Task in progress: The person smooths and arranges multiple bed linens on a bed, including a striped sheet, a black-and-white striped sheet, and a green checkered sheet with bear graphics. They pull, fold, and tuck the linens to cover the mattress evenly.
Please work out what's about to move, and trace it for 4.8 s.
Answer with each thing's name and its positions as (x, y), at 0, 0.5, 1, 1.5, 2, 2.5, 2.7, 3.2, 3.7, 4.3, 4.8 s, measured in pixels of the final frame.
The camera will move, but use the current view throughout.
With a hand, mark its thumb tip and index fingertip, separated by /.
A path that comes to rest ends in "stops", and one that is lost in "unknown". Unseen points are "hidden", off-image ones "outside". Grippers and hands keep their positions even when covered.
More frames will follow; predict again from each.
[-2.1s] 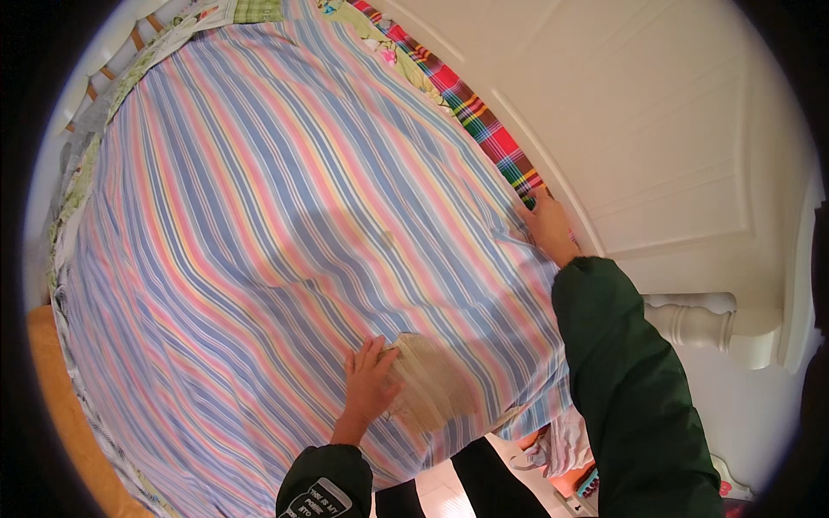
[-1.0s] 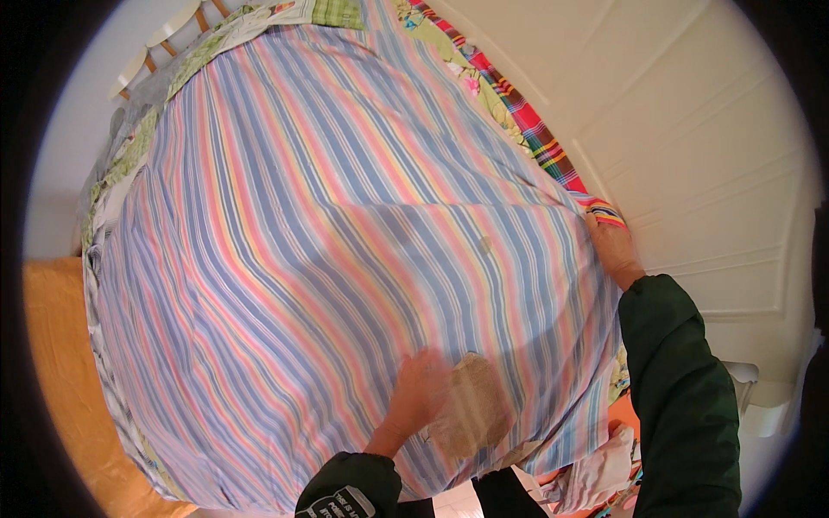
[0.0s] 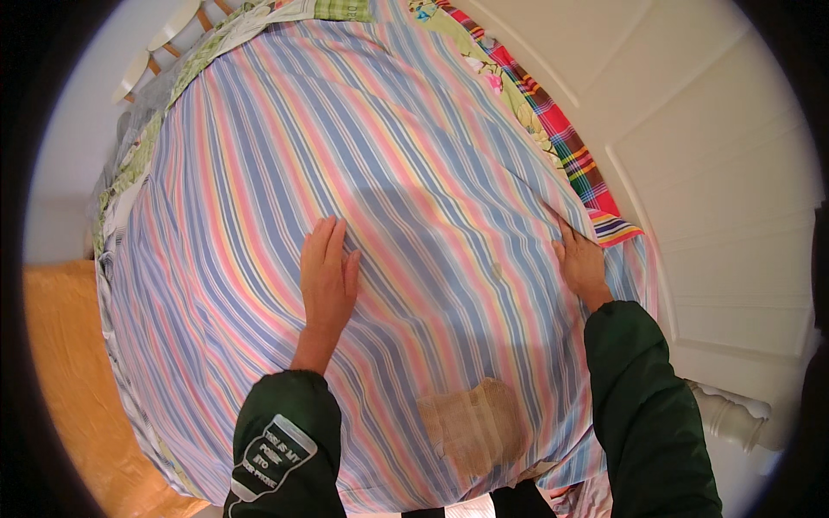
pastel blue and pink striped sheet: (363, 265) (378, 236) (351, 172) (319, 172) (315, 177) (320, 170) (323, 176) (311, 174) (305, 174) (315, 161) (312, 172)
left hand: (356, 256)/(345, 227) (390, 163)/(365, 142) (393, 172)/(370, 151) (402, 191)/(379, 172) (410, 198)/(386, 177) (406, 197)/(383, 176) (401, 195)/(379, 173) (408, 200)/(385, 178) stops
right hand: (557, 245)/(564, 215) (557, 247)/(565, 219) (501, 124)/(507, 141) (431, 21)/(431, 26) (439, 12)/(437, 13) (445, 17)/(453, 7) (446, 29)/(454, 18) (416, 16)/(420, 17) (407, 10)/(410, 16) outside (431, 10)/(440, 9)

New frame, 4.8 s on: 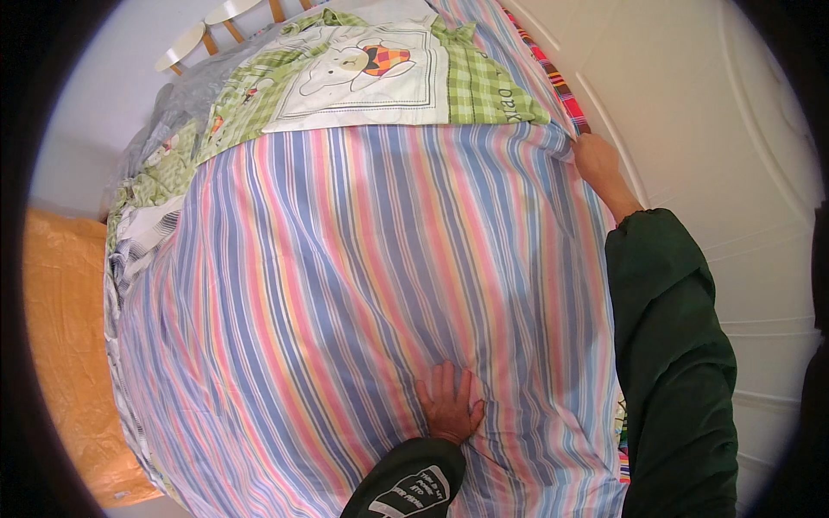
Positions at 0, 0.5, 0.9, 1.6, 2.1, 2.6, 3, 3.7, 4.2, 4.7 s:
pastel blue and pink striped sheet: (376, 317) (372, 314) (387, 300) (389, 312) (402, 325) (422, 344) (450, 365) (453, 367) (450, 389) (468, 410)
left hand: (480, 403)/(466, 373) (480, 404)/(465, 374) (477, 403)/(463, 372) (481, 402)/(467, 372) (479, 401)/(466, 371) (477, 397)/(463, 366) (472, 392)/(462, 363) (472, 389)/(463, 361) (475, 387)/(465, 361) (531, 415)/(533, 380)
right hand: (570, 144)/(579, 146) (571, 143)/(555, 133) (611, 113)/(592, 103) (594, 132)/(606, 119) (597, 201)/(610, 179) (599, 224)/(612, 200) (633, 347)/(638, 336) (639, 327)/(637, 328) (633, 332)/(637, 333) (637, 330)/(649, 312)

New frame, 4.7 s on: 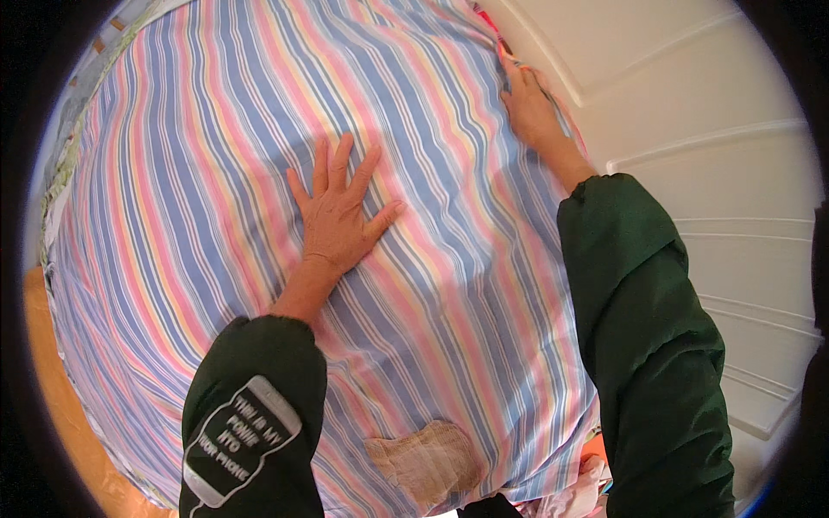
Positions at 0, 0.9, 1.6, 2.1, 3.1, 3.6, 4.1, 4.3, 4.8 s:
pastel blue and pink striped sheet: (324, 233) (295, 195) (285, 184) (343, 227) (382, 381) (374, 347) (358, 363) (361, 382) (357, 369)
left hand: (395, 202)/(375, 149) (386, 202)/(373, 150) (388, 211)/(377, 155) (379, 194)/(370, 146) (426, 452)/(428, 422) (413, 495)/(415, 469) (408, 501)/(414, 481) (415, 509)/(421, 491) outside/(437, 512)
right hand: (509, 88)/(510, 59) (469, 12)/(475, 10) (478, 2)/outside (528, 112)/(540, 82) (603, 350)/(604, 332) (567, 448)/(576, 442) (605, 427)/(611, 423) (590, 436)/(601, 430) (567, 449)/(572, 444)

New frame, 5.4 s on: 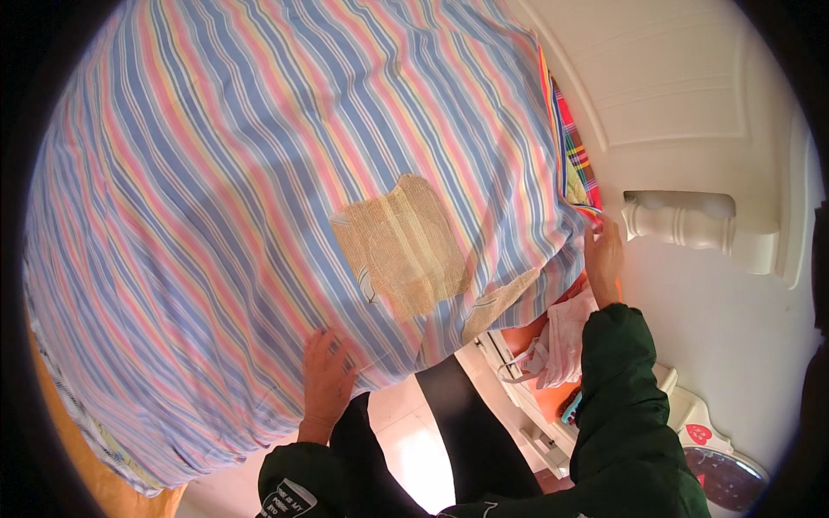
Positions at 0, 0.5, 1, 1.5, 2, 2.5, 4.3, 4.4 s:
pastel blue and pink striped sheet: (298, 188) (302, 192) (265, 184) (230, 216) (173, 285) (179, 350) (137, 344) (136, 346)
left hand: (353, 370)/(348, 344) (346, 371)/(339, 345) (334, 387)/(323, 360) (321, 382)/(282, 347) (326, 398)/(302, 366) (274, 440)/(264, 432) (124, 439)/(127, 431) (123, 442)/(125, 433)
right hand: (588, 229)/(602, 210) (615, 207)/(608, 210) (599, 179)/(619, 168) (523, 86)/(530, 61) (276, 349)/(247, 339) (353, 413)/(320, 403) (296, 428)/(289, 422) (299, 430)/(291, 423)

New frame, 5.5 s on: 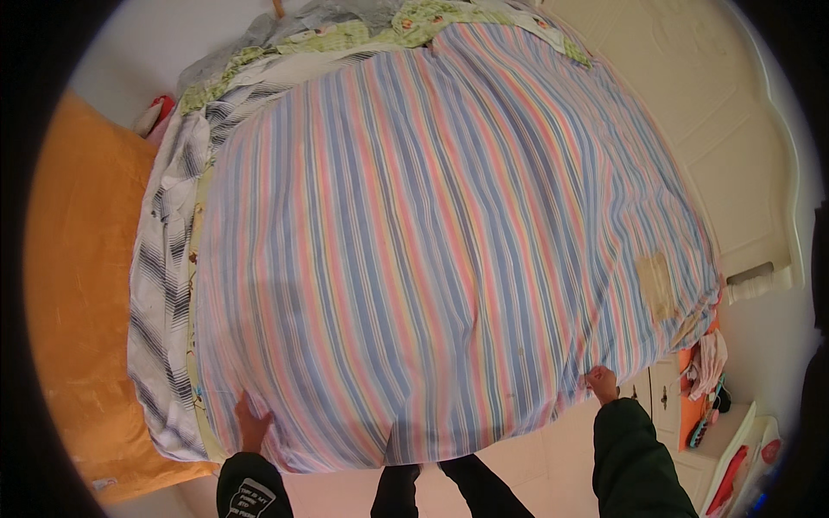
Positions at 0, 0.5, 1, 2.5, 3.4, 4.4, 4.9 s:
pastel blue and pink striped sheet: (434, 259) (413, 252) (351, 252) (285, 210) (310, 203) (291, 186) (276, 183)
black-and-white striped sheet: (166, 253) (166, 253) (166, 253) (166, 253) (178, 190) (180, 203) (183, 194)
left hand: (266, 416)/(240, 392) (293, 418)/(262, 389) (259, 396)/(249, 385) (220, 273)/(227, 280) (223, 277)/(227, 290) (228, 283)/(232, 290) (241, 303)/(246, 302)
right hand: (586, 376)/(590, 377) (591, 353)/(596, 342) (379, 335)/(380, 279) (230, 142)/(235, 139) (251, 108)/(251, 105) (233, 136)/(240, 129) (215, 154)/(220, 147)

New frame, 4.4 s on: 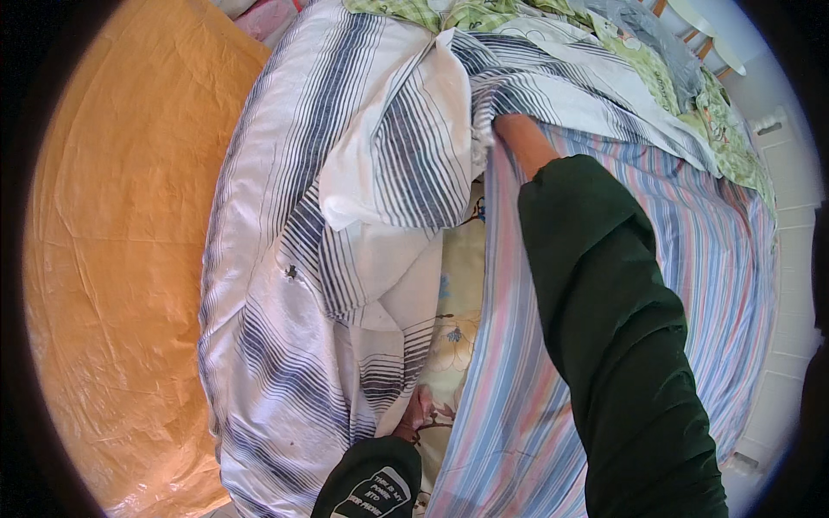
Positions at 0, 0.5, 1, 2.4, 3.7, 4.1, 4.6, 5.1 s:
pastel blue and pink striped sheet: (602, 337) (596, 335) (629, 332) (570, 443) stops
black-and-white striped sheet: (343, 227) (356, 212) (379, 198) (271, 332) (259, 412) (258, 417) (279, 362) (302, 348)
left hand: (421, 387)/(419, 390) (410, 387)/(411, 378) (396, 379)/(395, 361) (362, 396)/(337, 369) (255, 496)/(247, 472) (283, 495)/(270, 483) (284, 476)/(265, 457) (328, 486)/(334, 475)
right hand: (486, 130)/(493, 117) (444, 151)/(451, 134) (458, 240)/(478, 215) (440, 401)/(453, 378) outside (399, 477)/(395, 460) outside outside

